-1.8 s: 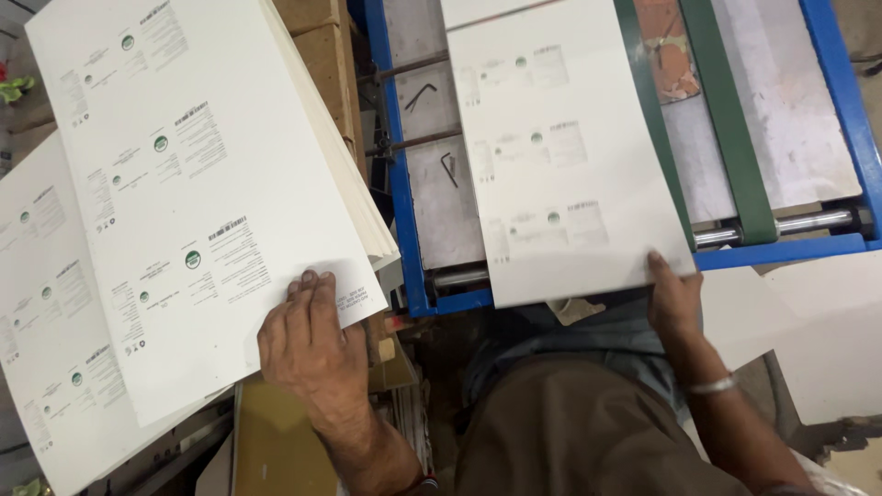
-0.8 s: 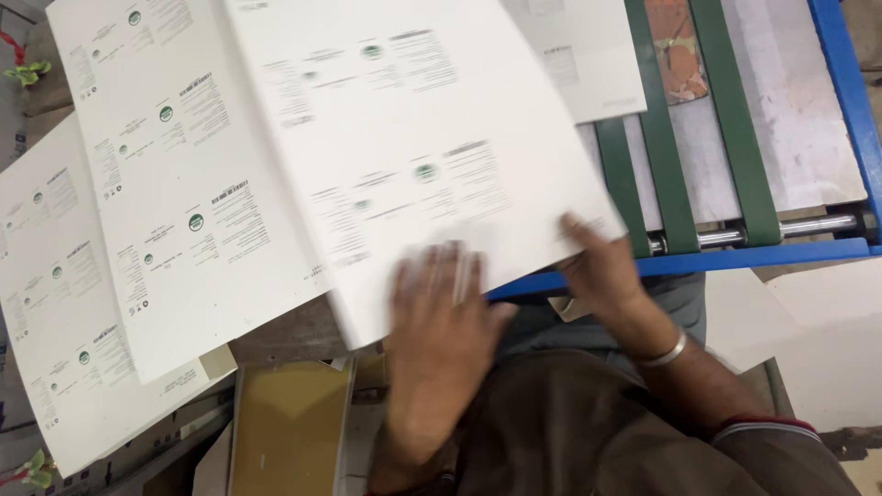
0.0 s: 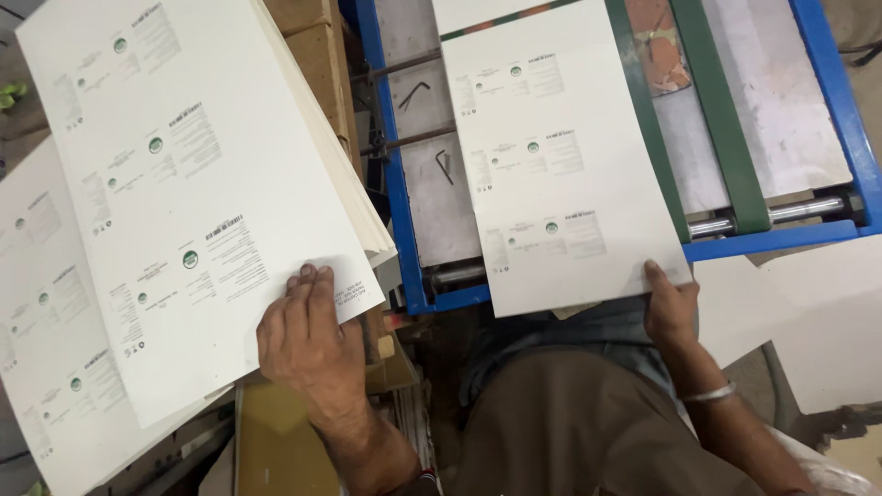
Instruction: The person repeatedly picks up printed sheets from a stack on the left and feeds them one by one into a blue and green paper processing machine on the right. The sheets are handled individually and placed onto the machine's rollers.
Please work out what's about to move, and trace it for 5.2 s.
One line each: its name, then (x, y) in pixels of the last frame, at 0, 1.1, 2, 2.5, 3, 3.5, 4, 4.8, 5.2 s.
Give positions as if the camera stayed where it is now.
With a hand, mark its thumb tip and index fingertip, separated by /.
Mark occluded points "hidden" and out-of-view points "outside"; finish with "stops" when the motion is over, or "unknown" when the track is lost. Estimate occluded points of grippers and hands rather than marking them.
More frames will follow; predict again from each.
white printed sheet: (562, 163) (548, 37) (548, 37) hidden hidden hidden hidden hidden hidden
white printed sheet: (190, 179) (359, 149) (559, 143) (553, 71) (553, 71) hidden hidden hidden hidden
white printed sheet: hidden (148, 189) (187, 187) (177, 193) (393, 128) (571, 155) (552, 113) (576, 60) (576, 60)
white printed sheet: hidden hidden hidden hidden (161, 183) (184, 177) (188, 187) (396, 142) (564, 110)
white printed sheet: hidden hidden hidden hidden hidden hidden hidden (160, 189) (178, 179)
left hand: (323, 294)/(325, 272) (516, 321)/(484, 270) (338, 299)/(334, 279) (278, 322)/(272, 282) (443, 305)/(398, 262) (332, 297)/(328, 274) (335, 315)/(329, 278) (493, 298)/(452, 254) (351, 286)/(331, 258)
right hand: (651, 261)/(653, 253) (553, 227)/(539, 207) (645, 231)/(651, 219) (583, 218)/(571, 213) (583, 198)/(578, 192) (679, 252)/(685, 237) (645, 197)/(651, 195) (563, 207)/(553, 185) (653, 217)/(665, 195)

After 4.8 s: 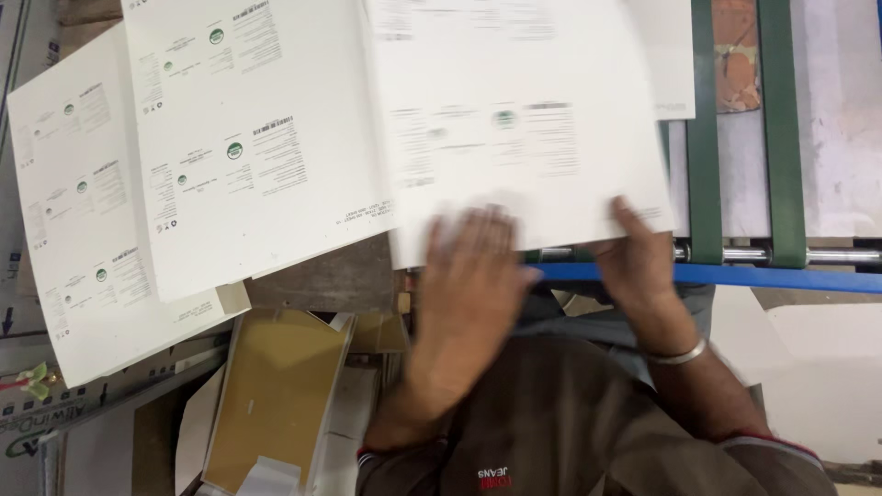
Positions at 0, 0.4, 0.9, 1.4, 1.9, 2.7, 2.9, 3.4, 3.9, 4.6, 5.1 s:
white printed sheet: (517, 76) (647, 102) (632, 132) (645, 47) (645, 47) hidden hidden hidden hidden hidden hidden
white printed sheet: (251, 90) (270, 84) (282, 90) (272, 98) (451, 85) (617, 152) (620, 116) (614, 49) (632, 27) hidden hidden
white printed sheet: hidden hidden hidden hidden (244, 95) (280, 89) (287, 94) (278, 88) (477, 66) (642, 132) (645, 57)
white printed sheet: hidden hidden hidden hidden hidden hidden hidden hidden (221, 108) (276, 79) (281, 99)
left hand: (539, 270)/(509, 218) (399, 232)/(389, 198) (404, 233)/(386, 198) (342, 250)/(344, 210) (510, 280)/(473, 225) (372, 249)/(376, 218) (384, 254)/(381, 219) (346, 256)/(341, 217) (529, 271)/(523, 219) (389, 240)/(390, 217) (400, 271)/(385, 230)
right hand: (618, 201)/(610, 179) (696, 236)/(712, 216) (678, 261)/(690, 242) (629, 228)/(614, 224) (628, 208)/(619, 193) (703, 270)/(710, 258) (703, 222)/(709, 217) (654, 156)/(641, 156) (565, 254)/(537, 207) (685, 262)/(700, 246) (659, 194)/(647, 189)

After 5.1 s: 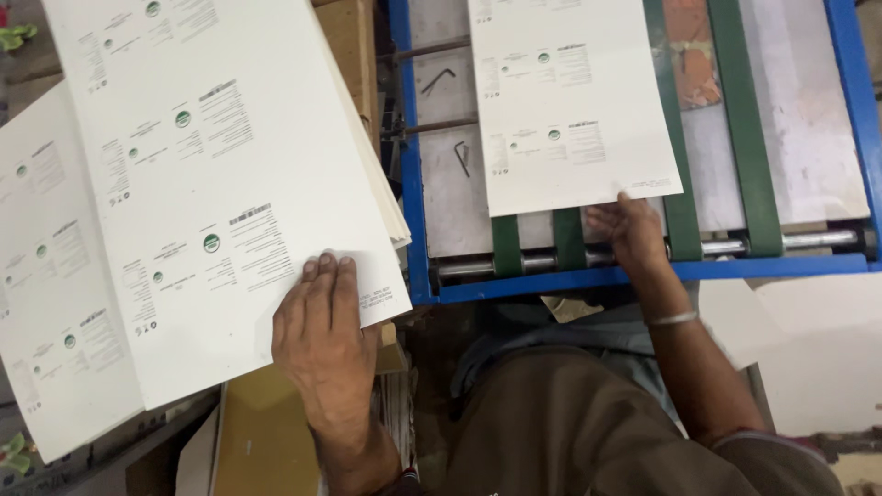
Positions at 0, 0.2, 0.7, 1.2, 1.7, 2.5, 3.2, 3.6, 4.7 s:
white printed sheet: (214, 158) (199, 165) (416, 111) (585, 135) (569, 97) (608, 45) hidden hidden hidden
white printed sheet: hidden hidden (193, 149) (203, 145) (220, 158) (440, 104) (575, 150) (574, 79) (588, 21)
white printed sheet: hidden hidden hidden hidden hidden (201, 136) (207, 154) (213, 148) (402, 123)
left hand: (367, 308)/(345, 270) (321, 314)/(298, 262) (487, 295)/(450, 245) (370, 276)/(351, 250) (357, 289)/(350, 259) (458, 291)/(415, 250) (356, 272)/(344, 249) (355, 293)/(346, 252) (489, 286)/(422, 232)
right hand: (619, 190)/(608, 186) (579, 216)/(561, 209) (605, 208)/(598, 193) (678, 243)/(682, 228) (649, 193)/(646, 185) (610, 202)/(601, 191) (665, 260)/(671, 243) (641, 194)/(628, 195) (555, 260)/(526, 231)

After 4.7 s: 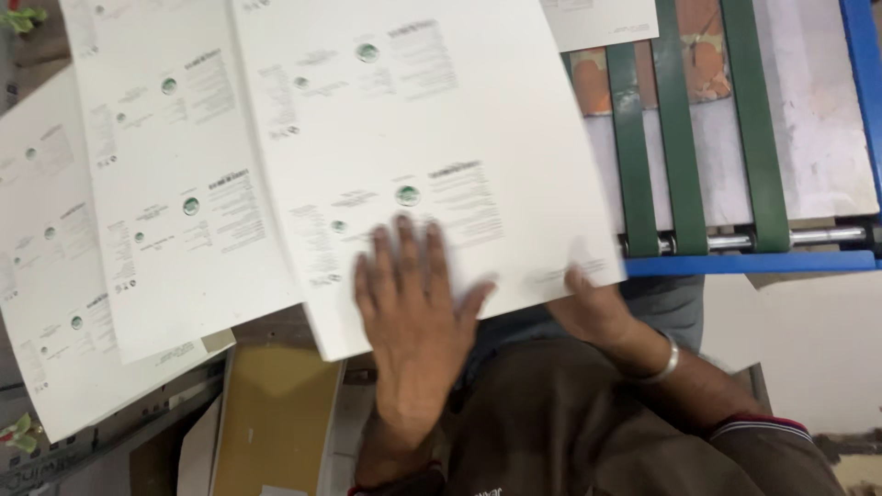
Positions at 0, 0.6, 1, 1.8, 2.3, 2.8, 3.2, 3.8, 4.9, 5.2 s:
white printed sheet: (413, 117) (593, 121) (586, 52) (632, 23) hidden hidden hidden hidden hidden hidden
white printed sheet: (176, 138) (207, 132) (214, 134) (510, 80) (589, 134) (570, 48) (570, 48) (570, 48) hidden hidden
white printed sheet: hidden hidden hidden (221, 118) (226, 131) (218, 141) (341, 124) (598, 100) (515, 63) (515, 63)
white printed sheet: hidden hidden hidden hidden hidden hidden (148, 161) (207, 135) (284, 127) (444, 102)
left hand: (493, 283)/(428, 227) (385, 260)/(368, 242) (350, 287)/(319, 250) (415, 278)/(372, 240) (394, 292)/(367, 249) (345, 307)/(333, 258) (500, 283)/(489, 231) (373, 269)/(347, 233) (450, 264)/(438, 207) (434, 246)/(379, 189)
right hand: (560, 260)/(532, 231) (669, 223)/(685, 206) (643, 150)/(639, 144) (643, 178)/(644, 159) (678, 247)/(683, 232) (622, 195)/(608, 194) (536, 251)/(509, 222) (687, 211)/(694, 194) (543, 254)/(512, 223) (605, 181)/(601, 160)

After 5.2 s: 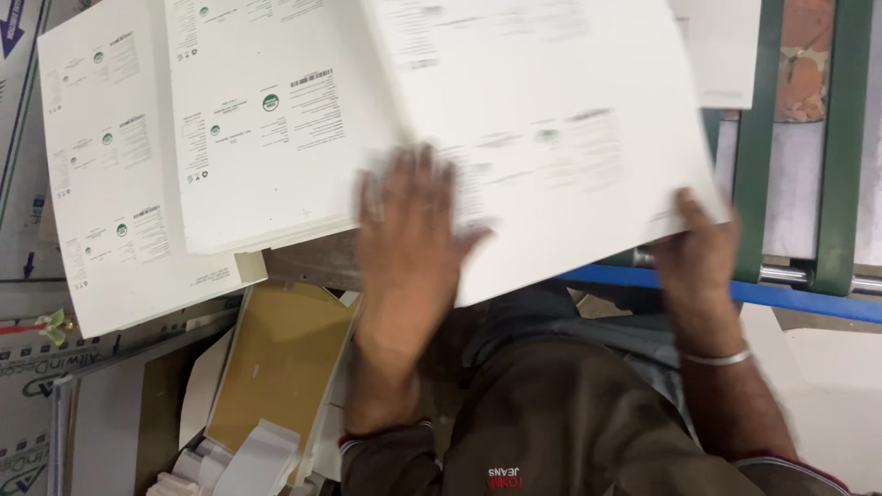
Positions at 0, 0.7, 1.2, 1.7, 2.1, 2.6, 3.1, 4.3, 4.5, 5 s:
white printed sheet: (537, 83) (655, 158) (675, 75) (706, 46) hidden hidden hidden hidden hidden hidden
white printed sheet: (269, 62) (301, 57) (322, 65) (483, 73) (663, 83) (658, 151) (672, 69) outside hidden hidden
white printed sheet: hidden hidden hidden (254, 71) (299, 57) (322, 56) (319, 62) (684, 144) (672, 143) (700, 39)
left hand: (496, 232)/(452, 164) (388, 190)/(387, 171) (403, 247)/(406, 200) (597, 298)/(581, 238) (420, 215)/(404, 177) (417, 227)/(412, 202) (418, 247)/(411, 208) (423, 224)/(416, 200) (405, 228)/(413, 200) (377, 232)/(373, 199)
right hand: (680, 192)/(677, 169) (723, 293)/(732, 278) (697, 219)/(684, 221) (587, 253)/(574, 218) (737, 206)/(760, 203) (707, 291)/(709, 286) (689, 214)/(673, 212) (723, 285)/(730, 275) (707, 288)/(706, 284) (673, 217)/(657, 214)

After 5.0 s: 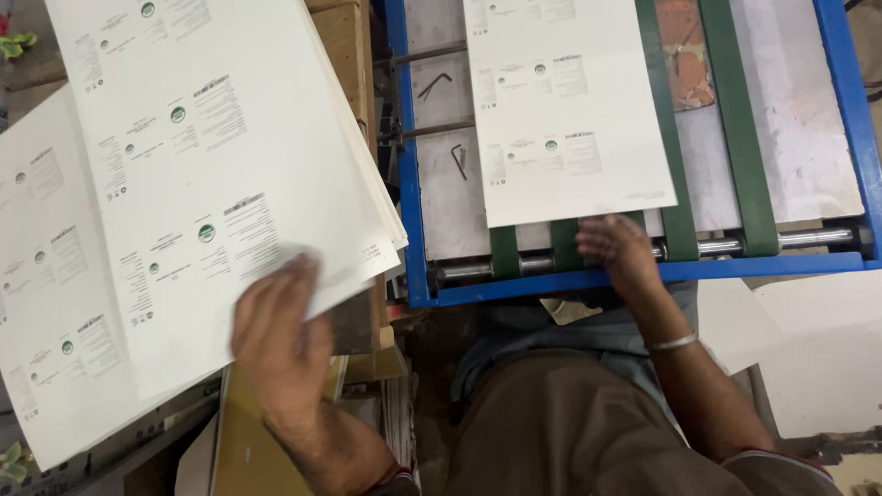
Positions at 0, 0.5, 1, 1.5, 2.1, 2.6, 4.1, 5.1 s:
white printed sheet: (209, 154) (368, 139) (597, 124) (571, 143) (561, 66) (561, 66) hidden hidden
white printed sheet: hidden (158, 174) (215, 144) (219, 157) (274, 164) (515, 96) (566, 68) (566, 68)
white printed sheet: hidden hidden hidden hidden (130, 235) (130, 235) (363, 141) (575, 164)
white printed sheet: hidden hidden hidden hidden hidden hidden (154, 178) (216, 153)
left hand: (319, 297)/(309, 266) (537, 320)/(509, 263) (364, 273)/(350, 244) (360, 292)/(349, 260) (414, 286)/(407, 246) (394, 273)/(360, 232) (529, 309)/(507, 256) (367, 280)/(349, 253)
right hand: (610, 218)/(596, 217) (546, 247)/(529, 227) (681, 229)/(686, 212) (656, 245)/(663, 231) (566, 258)/(537, 238) (644, 200)/(650, 189) (538, 275)/(515, 232) (657, 273)/(661, 261)

